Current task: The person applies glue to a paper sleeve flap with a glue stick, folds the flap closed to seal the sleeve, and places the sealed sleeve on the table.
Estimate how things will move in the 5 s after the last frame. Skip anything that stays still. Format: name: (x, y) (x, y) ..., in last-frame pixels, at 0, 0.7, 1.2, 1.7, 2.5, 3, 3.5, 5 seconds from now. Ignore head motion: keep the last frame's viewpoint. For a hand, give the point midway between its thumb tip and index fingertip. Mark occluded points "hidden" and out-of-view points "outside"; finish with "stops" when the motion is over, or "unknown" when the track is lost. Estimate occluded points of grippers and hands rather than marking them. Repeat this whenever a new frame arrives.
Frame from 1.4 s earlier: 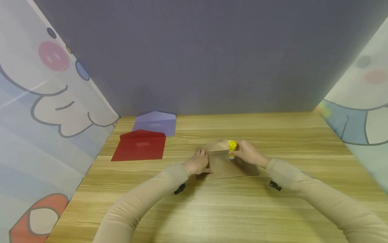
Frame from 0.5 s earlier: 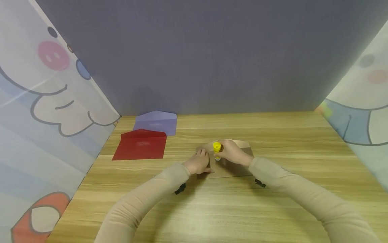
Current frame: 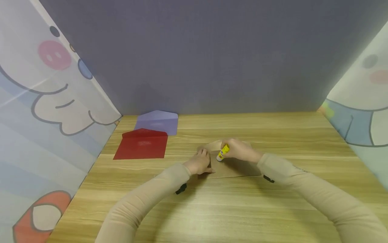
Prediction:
yellow and white glue stick: (223, 153) (228, 156) (241, 143) (268, 133) (296, 139) (298, 142) stops
right hand: (223, 155) (235, 156) (246, 148) (272, 134) (302, 138) (304, 142) (303, 143) (275, 147)

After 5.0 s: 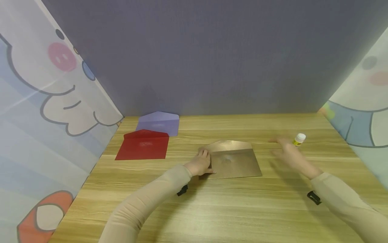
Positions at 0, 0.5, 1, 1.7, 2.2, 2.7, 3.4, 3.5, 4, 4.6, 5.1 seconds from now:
right hand: (275, 147) (255, 152) (249, 156) (247, 155) (247, 159) (246, 162) (245, 164) (246, 164) (234, 166) (222, 170) (227, 171)

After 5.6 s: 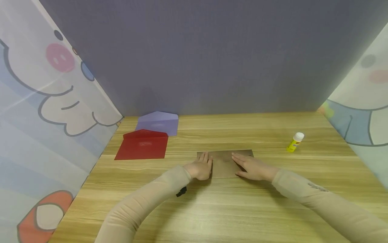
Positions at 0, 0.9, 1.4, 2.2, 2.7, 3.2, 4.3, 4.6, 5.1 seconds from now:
right hand: (235, 168) (222, 170) (220, 171) (234, 169) (224, 170) (220, 170) (237, 168) (238, 168) (241, 171)

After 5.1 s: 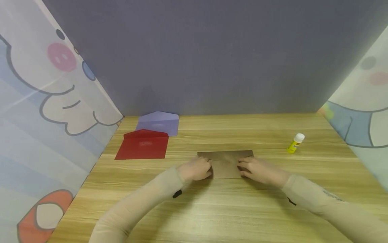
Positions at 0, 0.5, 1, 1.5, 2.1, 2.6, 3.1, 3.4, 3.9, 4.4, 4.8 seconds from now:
brown paper envelope: (227, 164) (227, 164) (227, 164) (228, 164) (227, 159) (227, 150) (226, 142) (224, 138) (223, 133) (222, 130) (222, 129)
left hand: (210, 175) (208, 188) (210, 188) (212, 181) (216, 168) (215, 160) (213, 148) (211, 146) (212, 141) (211, 138) (210, 138)
right hand: (241, 172) (249, 181) (250, 181) (251, 177) (250, 169) (247, 159) (243, 151) (242, 147) (239, 141) (237, 138) (237, 138)

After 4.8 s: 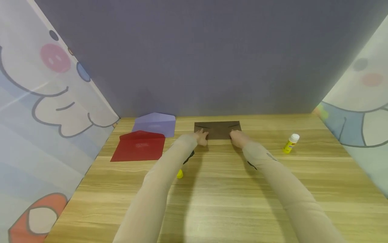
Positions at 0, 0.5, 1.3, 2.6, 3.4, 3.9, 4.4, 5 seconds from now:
red paper envelope: (139, 148) (139, 148) (139, 148) (140, 148) (139, 147) (141, 145) (143, 143) (158, 131)
left hand: (207, 138) (205, 141) (169, 139) (120, 156) (115, 157) unknown
right hand: (233, 139) (233, 140) (238, 151) (256, 168) (256, 167) (257, 167) stops

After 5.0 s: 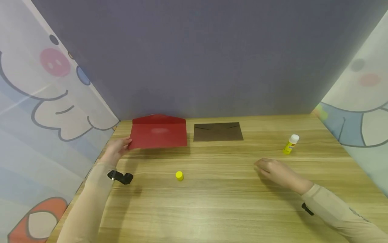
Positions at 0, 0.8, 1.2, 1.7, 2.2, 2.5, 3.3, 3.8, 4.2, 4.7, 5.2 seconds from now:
red paper envelope: (158, 134) (188, 134) (205, 143) (220, 159) (224, 167) (224, 169) stops
left hand: (129, 139) (155, 141) (173, 148) (189, 164) (194, 173) (195, 175) (193, 181) (192, 180) (198, 184) (204, 180) (206, 176)
right hand: (260, 169) (260, 167) (261, 164) (262, 163) (262, 164) (261, 165) (258, 168) (258, 170) (255, 171) (250, 172) (247, 171)

